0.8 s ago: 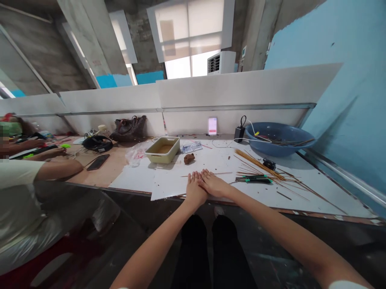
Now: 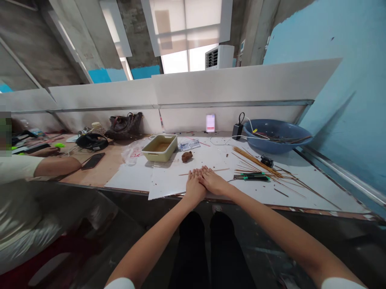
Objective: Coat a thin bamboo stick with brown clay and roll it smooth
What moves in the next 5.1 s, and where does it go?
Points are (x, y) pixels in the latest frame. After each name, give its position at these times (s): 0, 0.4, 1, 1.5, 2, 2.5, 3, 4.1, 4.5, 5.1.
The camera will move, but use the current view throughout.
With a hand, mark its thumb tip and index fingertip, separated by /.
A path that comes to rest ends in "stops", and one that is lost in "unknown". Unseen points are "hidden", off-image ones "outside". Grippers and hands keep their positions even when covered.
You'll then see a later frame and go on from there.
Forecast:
left hand: (205, 185)/(203, 172) (203, 183)/(200, 171) (202, 190)/(198, 175) (205, 187)/(202, 174) (201, 186)/(197, 173) (200, 186)/(195, 174) (205, 184)/(201, 172) (199, 186)/(194, 173) (204, 193)/(202, 177) (204, 194)/(201, 180)
right hand: (198, 181)/(197, 172) (200, 180)/(197, 172) (201, 185)/(200, 174) (200, 184)/(200, 174) (201, 183)/(201, 173) (201, 184)/(202, 173) (198, 180)/(199, 171) (199, 183)/(201, 172) (202, 189)/(203, 176) (204, 193)/(205, 179)

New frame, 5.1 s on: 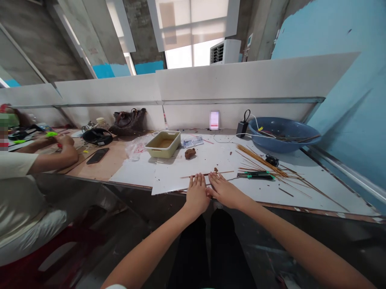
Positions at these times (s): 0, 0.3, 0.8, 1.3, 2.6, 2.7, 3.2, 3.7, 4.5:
small bit of brown clay: (216, 169) (216, 169) (214, 167) hidden (211, 159) stops
left hand: (207, 190)/(204, 176) (206, 185)/(202, 174) (207, 189)/(203, 178) (206, 187)/(202, 176) (202, 183)/(198, 171) (203, 187)/(200, 172) (205, 183)/(201, 172) (203, 184)/(202, 171) (202, 188)/(201, 174)
right hand: (207, 188)/(208, 175) (220, 167)/(219, 168) (209, 163)/(216, 166) (210, 162)/(216, 163) (200, 183)/(202, 172) (202, 184)/(203, 174) (215, 174)/(212, 173) (199, 181)/(200, 171) (201, 184)/(200, 174)

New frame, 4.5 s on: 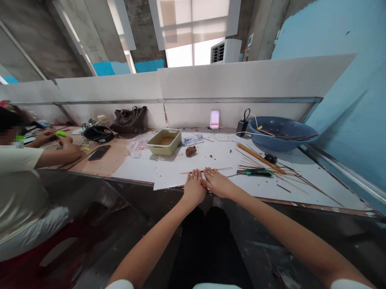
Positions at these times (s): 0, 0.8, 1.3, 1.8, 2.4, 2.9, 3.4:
left hand: (202, 183)/(201, 170) (199, 172)/(195, 163) (198, 170)/(193, 162) (199, 173)/(194, 163) (201, 175)/(203, 165) (202, 172)/(202, 162) (200, 172)/(201, 163)
right hand: (201, 180)/(201, 170) (201, 173)/(200, 164) (200, 172)/(200, 164) (201, 172)/(202, 162) (199, 172)/(197, 165) stops

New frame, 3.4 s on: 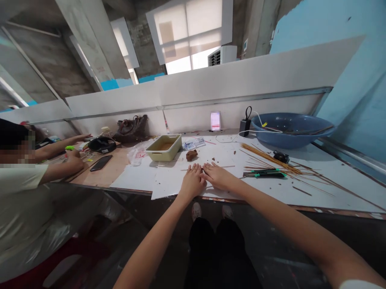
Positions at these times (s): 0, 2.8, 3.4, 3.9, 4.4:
left hand: (203, 179)/(204, 168) (205, 181)/(203, 169) (203, 183)/(202, 168) (204, 175)/(204, 168) (205, 170)/(204, 163)

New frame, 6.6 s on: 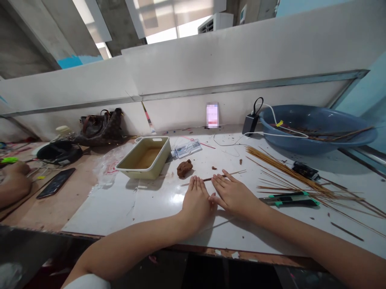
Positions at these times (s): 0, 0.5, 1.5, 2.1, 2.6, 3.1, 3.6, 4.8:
left hand: (212, 193)/(203, 178) (216, 200)/(210, 180) (215, 188)/(204, 174) (215, 191)/(204, 176) (214, 191)/(205, 177) (215, 192)/(205, 177) (217, 193)/(210, 176) (214, 198)/(205, 182)
right hand: (210, 194)/(209, 179) (210, 198)/(209, 179) (217, 187)/(215, 171) (223, 179)/(220, 181) (224, 175)/(221, 178) (224, 175)/(223, 178) (231, 174)/(221, 168) (220, 194)/(218, 179)

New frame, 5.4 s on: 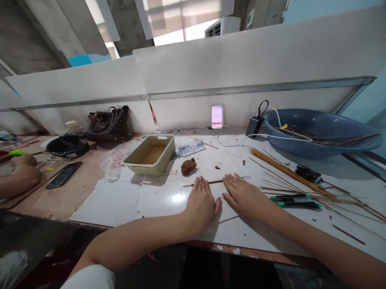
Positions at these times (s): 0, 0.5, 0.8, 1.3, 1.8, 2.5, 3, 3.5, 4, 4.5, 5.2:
left hand: (218, 195)/(208, 180) (219, 183)/(218, 181) (221, 185)/(220, 185) (221, 185)/(222, 187) (219, 184)/(219, 187) (220, 185)/(220, 189) (220, 185)/(220, 186) (220, 185)/(221, 187) (220, 185)/(221, 187) (217, 183)/(217, 183) (218, 184)/(217, 184)
right hand: (225, 191)/(220, 178) (230, 178)/(227, 180) (227, 182)/(223, 182) (225, 186)/(220, 185) (224, 187)/(219, 181) (225, 188)/(220, 185) stops

